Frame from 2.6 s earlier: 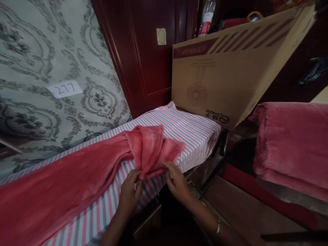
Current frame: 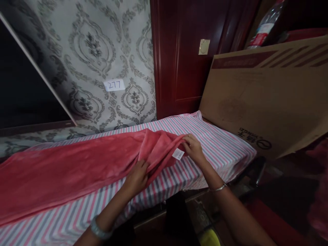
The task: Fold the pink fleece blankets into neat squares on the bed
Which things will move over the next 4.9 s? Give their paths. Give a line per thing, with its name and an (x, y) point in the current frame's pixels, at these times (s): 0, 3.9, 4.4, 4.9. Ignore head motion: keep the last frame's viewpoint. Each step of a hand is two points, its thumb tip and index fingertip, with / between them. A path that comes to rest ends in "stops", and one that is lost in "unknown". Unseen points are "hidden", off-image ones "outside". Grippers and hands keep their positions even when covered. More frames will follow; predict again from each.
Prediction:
pink fleece blanket: (87, 166) (115, 160) (104, 161) (109, 158)
left hand: (145, 173)/(150, 169) (104, 190)/(110, 188) (131, 178)/(136, 176) (137, 170)/(141, 170)
right hand: (183, 142)/(179, 142) (216, 140)/(217, 145) (213, 141)/(214, 142) (217, 133)/(217, 133)

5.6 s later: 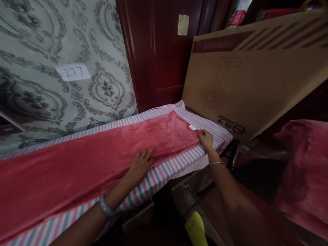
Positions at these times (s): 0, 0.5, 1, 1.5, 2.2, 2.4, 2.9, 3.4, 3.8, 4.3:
pink fleece blanket: (87, 166) (99, 160) (107, 156) (112, 149) (134, 144) (138, 143) (149, 142) (152, 142) stops
left hand: (147, 164)/(152, 161) (156, 163)/(161, 163) (164, 160)/(169, 157) (166, 139)/(166, 143) (158, 112)/(158, 115) (157, 112)/(156, 115) (171, 109)/(170, 112) (170, 108)/(169, 111) (172, 107)/(170, 108) (172, 110)/(171, 110)
right hand: (198, 133)/(197, 131) (197, 132)/(196, 131) (196, 132)/(195, 131) (197, 132)/(195, 131) (198, 131)/(196, 131) (197, 130)/(196, 130) (197, 131)/(196, 129) (198, 129)/(198, 128) stops

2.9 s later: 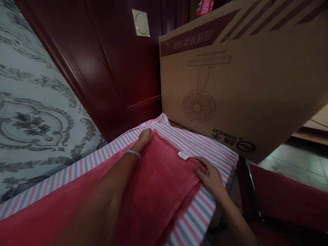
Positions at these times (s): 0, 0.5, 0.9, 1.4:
pink fleece blanket: (123, 204) (128, 202) (131, 199) (133, 196)
right hand: (194, 166)/(192, 159) (196, 163)/(195, 158) (200, 164)/(195, 155) (199, 165)/(194, 153)

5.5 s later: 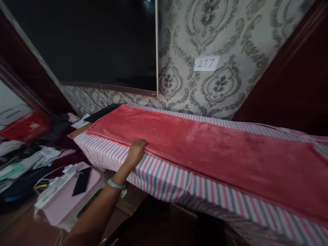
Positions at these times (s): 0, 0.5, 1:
pink fleece blanket: (202, 146) (181, 139) (181, 139)
left hand: (141, 151)/(149, 143) (156, 128)/(157, 122) (169, 114)/(167, 111)

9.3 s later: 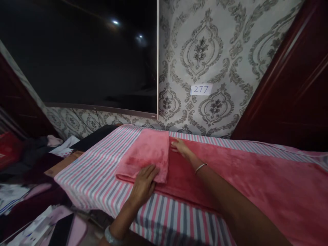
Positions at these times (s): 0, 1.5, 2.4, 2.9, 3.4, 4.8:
left hand: (151, 181)/(159, 171) (165, 193)/(170, 184) (150, 147)/(149, 140) (158, 135)/(156, 131) (158, 137)/(156, 133) (164, 142)/(163, 136)

